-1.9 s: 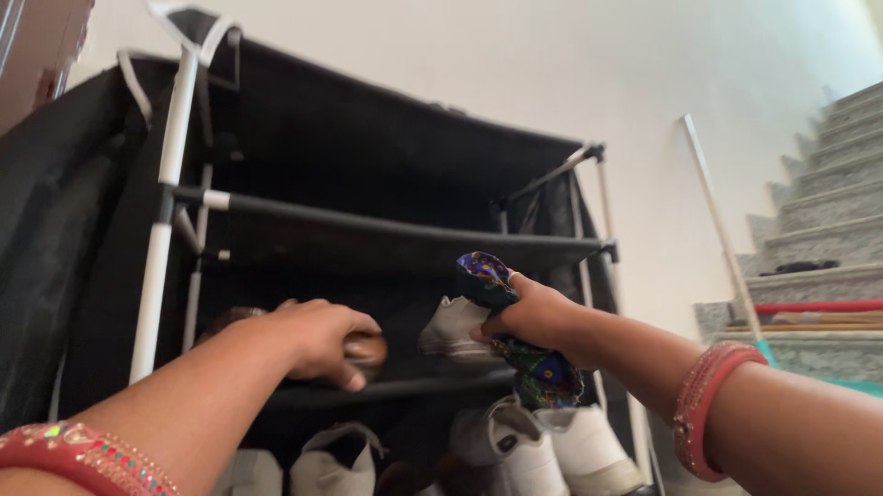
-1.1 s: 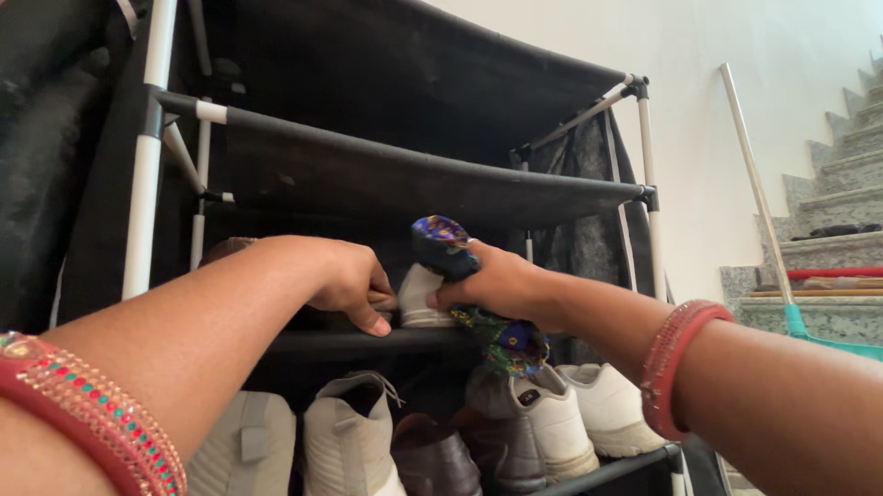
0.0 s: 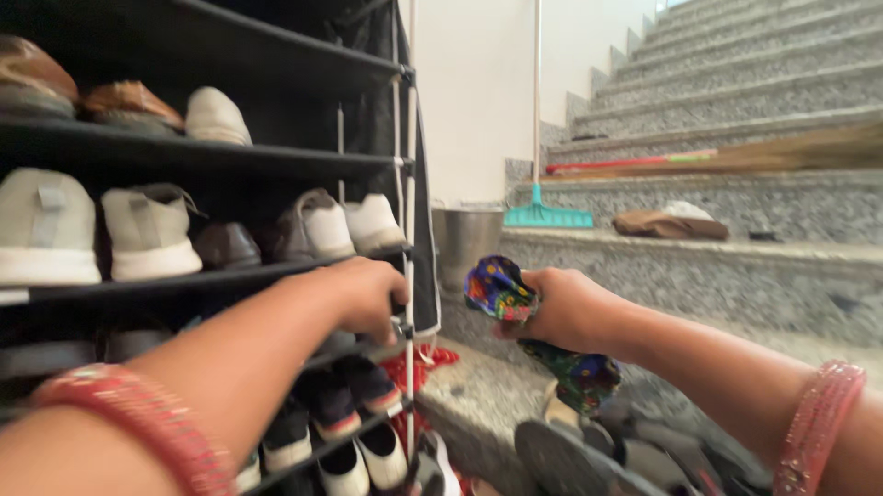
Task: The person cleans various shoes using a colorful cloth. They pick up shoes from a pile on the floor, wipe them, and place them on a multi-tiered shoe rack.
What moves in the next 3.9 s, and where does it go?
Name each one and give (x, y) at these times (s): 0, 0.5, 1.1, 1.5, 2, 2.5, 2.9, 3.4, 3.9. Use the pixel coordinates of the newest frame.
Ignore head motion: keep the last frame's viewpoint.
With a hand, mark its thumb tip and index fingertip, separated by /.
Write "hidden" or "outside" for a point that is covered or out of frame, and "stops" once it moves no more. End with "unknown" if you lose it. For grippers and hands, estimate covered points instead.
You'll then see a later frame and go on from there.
colorful patterned cloth: (538, 338) outside (561, 429) (521, 366) (401, 373) (348, 408) (440, 327) (413, 347) (444, 358)
light grey lace-up sneaker: hidden outside outside (438, 470) (445, 486) (400, 485) (410, 446) (377, 419) (405, 438)
left hand: (382, 347)/(401, 300) (469, 452)/(473, 402) (467, 424)/(457, 400) (433, 385)/(474, 420) (406, 370)/(450, 381) (386, 377)/(432, 389) (378, 367)/(426, 373) (321, 411)/(364, 380) (359, 397)/(403, 386)
right hand: (495, 336)/(511, 311) outside/(564, 492) (578, 472)/(552, 439) (493, 364)/(495, 349) (416, 403)/(421, 367) (392, 428)/(380, 373) (442, 351)/(438, 330) (422, 379)/(432, 337) (437, 361)/(439, 354)

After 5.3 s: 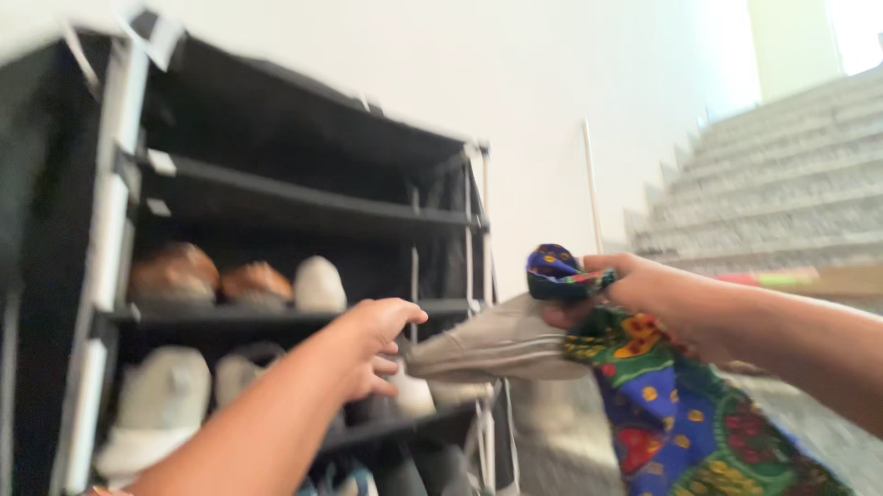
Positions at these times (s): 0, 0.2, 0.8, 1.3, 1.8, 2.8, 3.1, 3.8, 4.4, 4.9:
colorful patterned cloth: (662, 393) (650, 290) (486, 284) (404, 317) (411, 338) (500, 308) (485, 317) (415, 329) (481, 279) (470, 289)
light grey lace-up sneaker: (499, 344) (486, 242) (404, 227) (382, 267) (368, 293) (372, 273) (372, 273) (360, 268) (388, 212) (369, 203)
left hand: (422, 312)/(410, 322) (399, 195)/(387, 205) (352, 242)/(349, 220) (325, 281)/(316, 249) (332, 292)/(321, 265) (349, 239)/(342, 212) (345, 257)/(342, 225) (330, 303)/(318, 258) (337, 226)/(337, 173) (345, 241)/(349, 188)
right hand: (544, 319)/(545, 312) (530, 207)/(540, 217) (436, 209)/(447, 191) (398, 265)/(400, 233) (400, 284)/(398, 255) (464, 252)/(461, 242) (446, 254)/(447, 248) (391, 305)/(398, 275) (457, 274)/(467, 238) (418, 264)/(421, 227)

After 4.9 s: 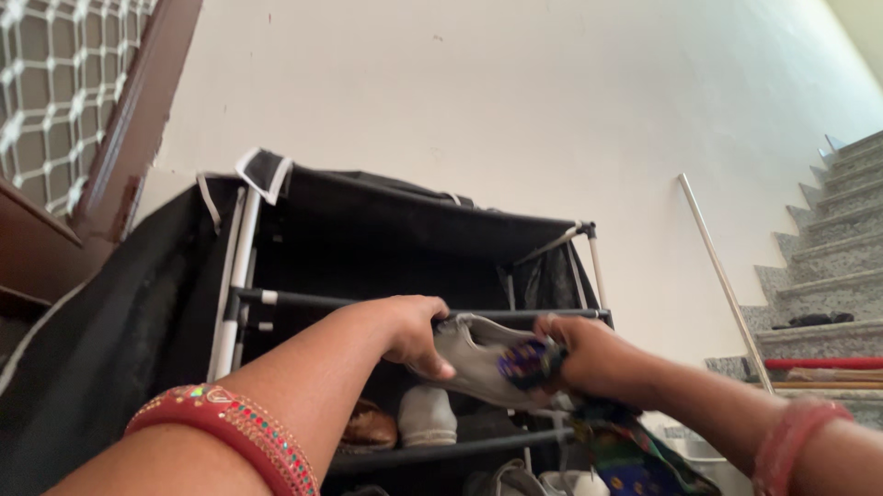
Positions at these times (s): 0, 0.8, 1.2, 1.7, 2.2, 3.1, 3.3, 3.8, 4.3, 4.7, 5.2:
colorful patterned cloth: (600, 427) (477, 438) (495, 453) (544, 427) (536, 455) (515, 461) (475, 431) (472, 423) (471, 431) (526, 450) (534, 473)
brown leather shoe: (368, 426) (368, 426) (368, 426) (368, 426) (368, 426) (357, 429) (364, 416) (358, 395) (374, 414) (387, 416) (387, 416)
light grey lace-up sneaker: (428, 416) (428, 416) (433, 409) (478, 370) (489, 402) hidden hidden hidden hidden hidden (476, 402)
light grey lace-up sneaker: (486, 361) (394, 361) (384, 363) (407, 366) (431, 405) (400, 404) (400, 404) (400, 404) (400, 404) (419, 407) (439, 417)
left hand: (451, 380)/(444, 313) (390, 392)/(400, 327) (369, 390)/(394, 322) (403, 400)/(418, 327) (456, 420)/(438, 375) (367, 444)/(361, 422) (371, 426)/(370, 408) (372, 379)/(370, 377) (403, 405)/(392, 378) (445, 404)/(431, 369) (443, 425)/(434, 382)
right hand: (532, 399)/(527, 351) (433, 363)/(426, 331) (429, 396)/(442, 394) (489, 364)/(505, 362) (488, 393)/(497, 383) (454, 404)/(442, 380) (441, 409)/(444, 367) (432, 390)/(434, 367) (449, 392)/(450, 373) (476, 417)/(489, 375) (486, 427)/(499, 366)

